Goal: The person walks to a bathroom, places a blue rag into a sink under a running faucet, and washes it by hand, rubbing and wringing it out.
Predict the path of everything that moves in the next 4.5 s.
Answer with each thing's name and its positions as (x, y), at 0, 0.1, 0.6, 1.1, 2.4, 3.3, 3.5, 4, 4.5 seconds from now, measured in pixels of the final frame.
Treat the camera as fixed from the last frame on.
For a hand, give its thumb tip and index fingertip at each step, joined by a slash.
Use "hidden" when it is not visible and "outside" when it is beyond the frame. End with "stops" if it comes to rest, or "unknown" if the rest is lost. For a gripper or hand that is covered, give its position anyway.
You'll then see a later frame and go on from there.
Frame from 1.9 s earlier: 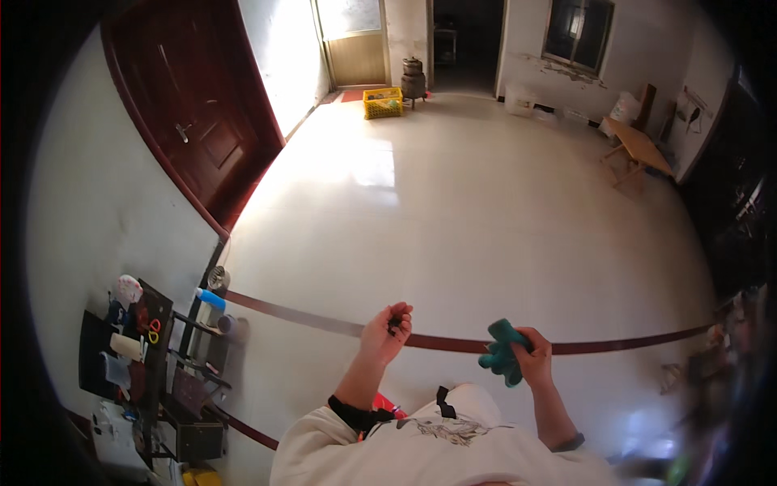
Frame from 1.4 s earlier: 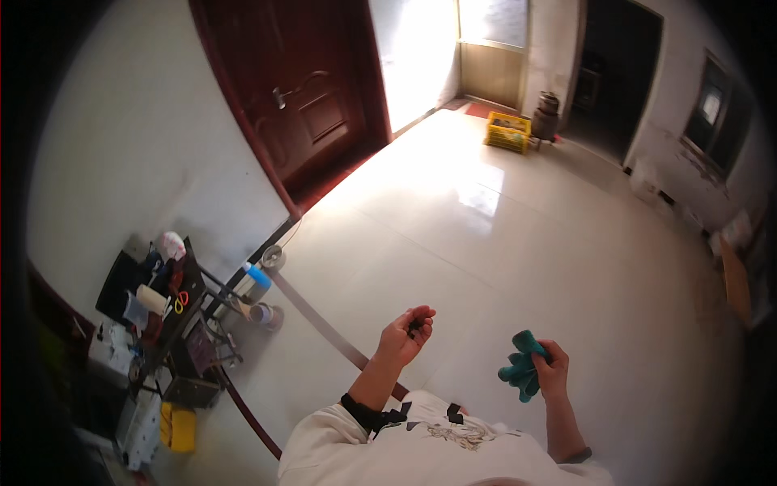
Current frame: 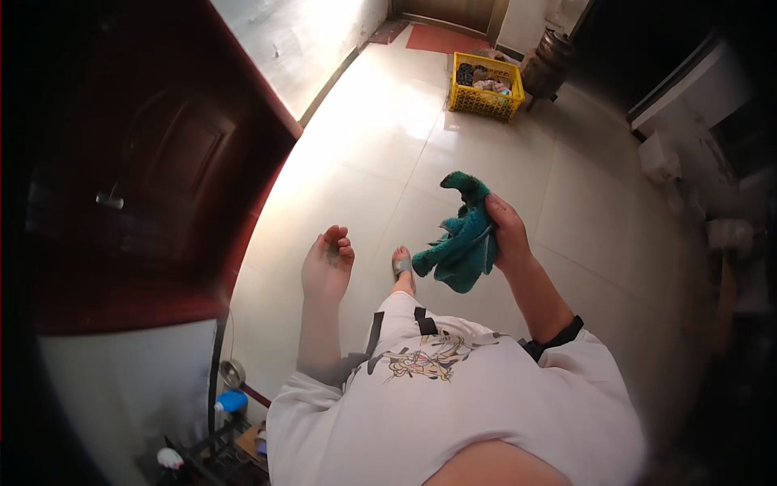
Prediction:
dark teal rag: (461, 239) (454, 186) (448, 50) outside outside (348, 140) (331, 220) (324, 437) outside
small clump of dark debris: (333, 253) (330, 195) (353, 52) outside (355, 23) (445, 217) (441, 288) (424, 467) outside
left hand: (321, 234)/(333, 227) (321, 177)/(333, 170) (348, 45)/(359, 42) outside (344, 25)/(344, 22) (445, 236)/(433, 229) (445, 310)/(432, 308) (430, 477)/(419, 479) outside
right hand: (488, 195)/(469, 197) (478, 149)/(460, 150) (461, 35)/(454, 36) outside outside (332, 151)/(330, 157) (314, 235)/(314, 243) (313, 451)/(314, 447) outside

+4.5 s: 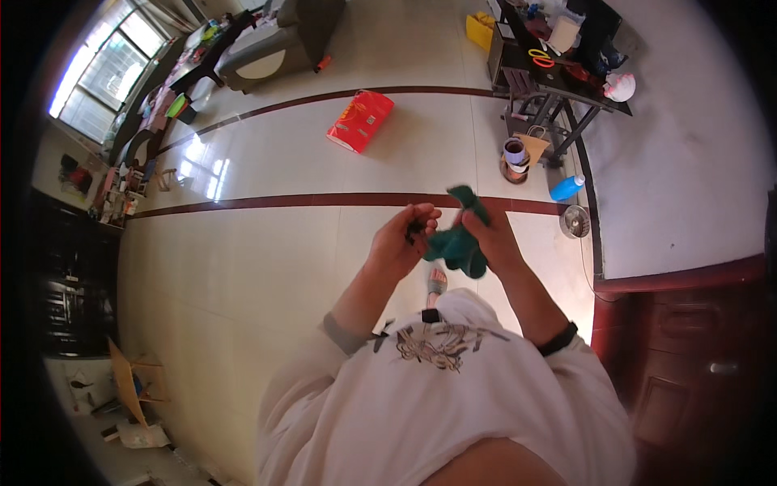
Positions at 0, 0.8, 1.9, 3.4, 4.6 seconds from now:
dark teal rag: (459, 241) (428, 25) outside outside outside
small clump of dark debris: (414, 230) (417, 27) outside hidden hidden
left hand: (408, 204)/(426, 207) (418, 19)/(424, 19) outside outside outside
right hand: (462, 213)/(458, 220) (427, 12)/(427, 18) outside outside outside

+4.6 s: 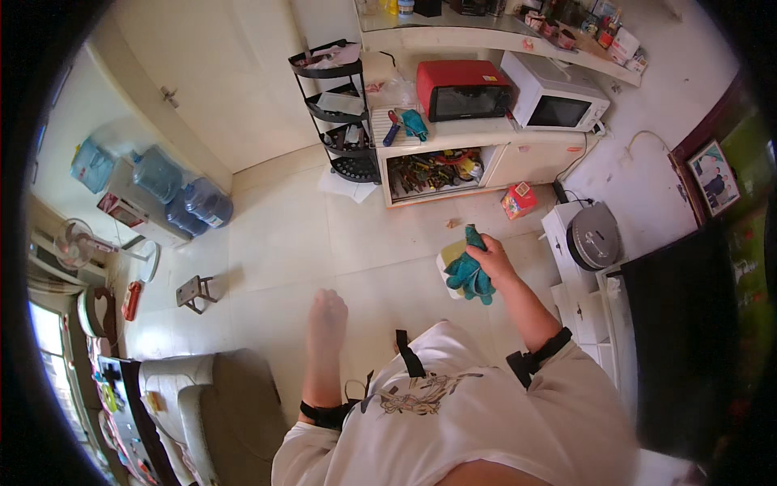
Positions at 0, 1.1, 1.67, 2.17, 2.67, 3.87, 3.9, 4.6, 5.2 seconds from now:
dark teal rag: (469, 271) (433, 159) (440, 126) (331, 328) outside outside outside hidden hidden
bright blue-teal rag: (414, 124) (416, 128) (423, 109) (291, 335) outside hidden hidden hidden hidden
small clump of dark debris: hidden hidden hidden (363, 485) outside hidden hidden hidden hidden
left hand: (319, 291)/(325, 294) (308, 228)/(310, 232) (303, 288)/(310, 287) outside outside unknown
right hand: (467, 246)/(468, 244) (428, 141)/(431, 138) (436, 111)/(433, 103) (301, 314)/(296, 315) outside unknown

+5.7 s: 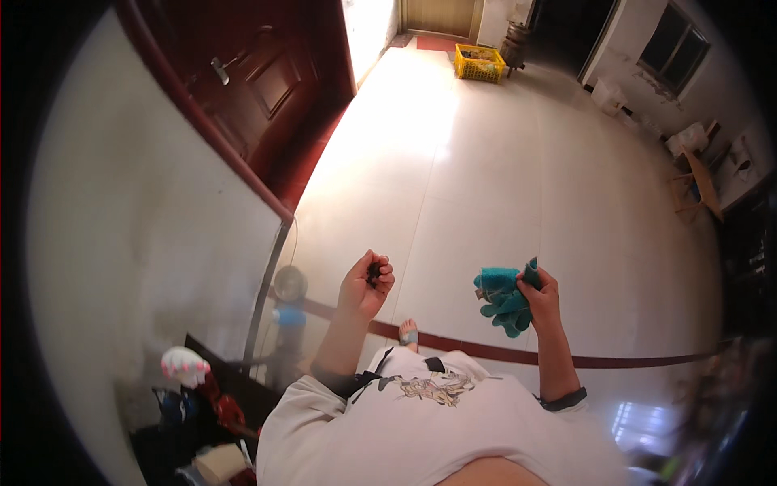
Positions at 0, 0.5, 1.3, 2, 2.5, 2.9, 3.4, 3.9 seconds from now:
dark teal rag: (512, 313) (489, 147) (459, 35) (439, 1) outside outside outside outside
bright blue-teal rag: (495, 284) (480, 134) (454, 32) (433, 0) outside outside outside outside
small clump of dark debris: (374, 272) (388, 108) (411, 21) (402, 3) outside outside stops
metal door with frosted glass: (438, 15) (438, 15) (438, 15) (438, 15) (438, 15) (438, 15) (438, 15) outside
left hand: (368, 250)/(373, 259) (386, 99)/(389, 100) (411, 18)/(412, 18) (399, 1)/(401, 1) outside outside stops
right hand: (520, 279)/(520, 276) (494, 129)/(495, 127) (462, 30)/(462, 30) outside outside outside outside outside

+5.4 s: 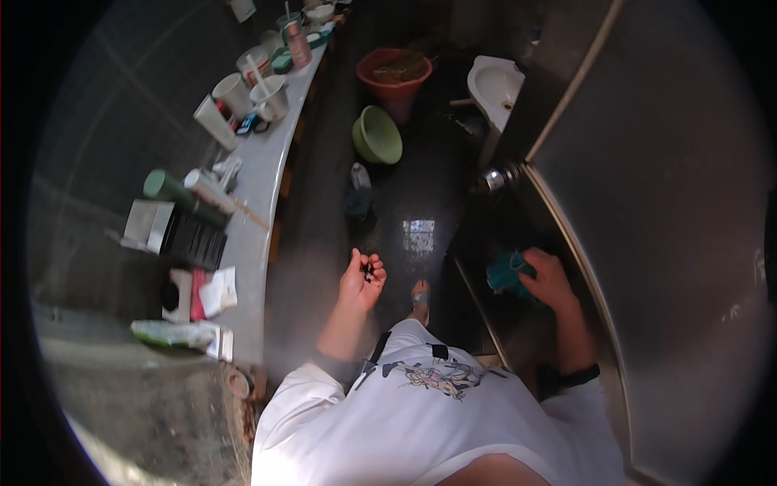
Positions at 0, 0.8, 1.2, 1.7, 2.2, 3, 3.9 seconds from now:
dark teal rag: (517, 279) (485, 85) (484, 71) (469, 51) (480, 38) (484, 58) (488, 57)
bright blue-teal rag: (501, 271) (479, 113) (480, 95) (468, 65) (478, 57) (478, 76) (489, 77)
small clump of dark debris: (368, 271) (394, 127) (404, 101) hidden hidden hidden hidden
metal door with frosted glass: (613, 267) (601, 121) stops
left hand: (354, 248)/(363, 259) (393, 116)/(401, 117) (400, 90)/(406, 92) (425, 44)/(423, 58) (457, 52)/(457, 54) (481, 75)/(483, 80) (487, 73)/(492, 80)
right hand: (521, 275)/(525, 261) (495, 119)/(493, 114) (492, 98)/(493, 95) (476, 68)/(479, 66) (488, 59)/(491, 59) (524, 86)/(524, 93) (492, 76)/(497, 82)

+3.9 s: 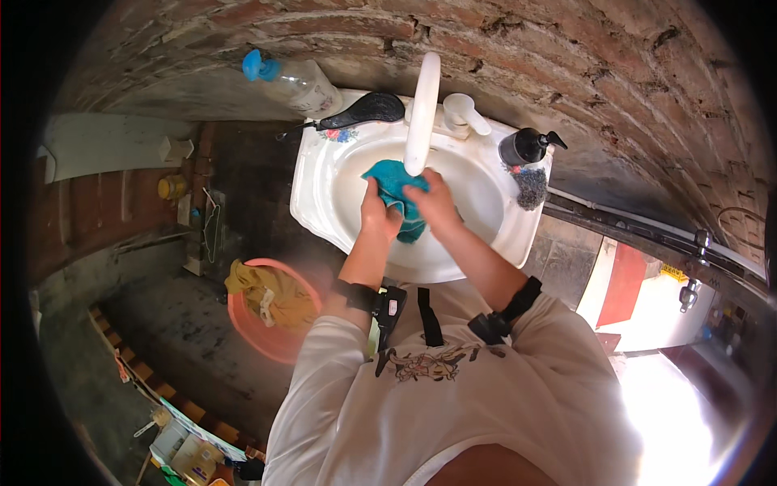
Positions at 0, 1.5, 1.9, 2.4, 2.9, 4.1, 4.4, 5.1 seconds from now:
dark teal rag: (410, 221) (447, 208) stops
bright blue-teal rag: (392, 182) (381, 202) (381, 208) (399, 196) (416, 185) hidden hidden (419, 189)
left hand: (372, 176)/(394, 172) (367, 172)/(386, 161) (372, 173)/(397, 164) (392, 175)/(415, 168) (400, 175)/(417, 165) (388, 161)/(404, 157) unknown
right hand: (405, 185)/(416, 173) (378, 204)/(380, 187) (382, 198)/(376, 185) (397, 179)/(394, 166) (415, 164)/(410, 153) (399, 162)/(393, 158) (397, 163)/(390, 159) (414, 164)/(424, 162)

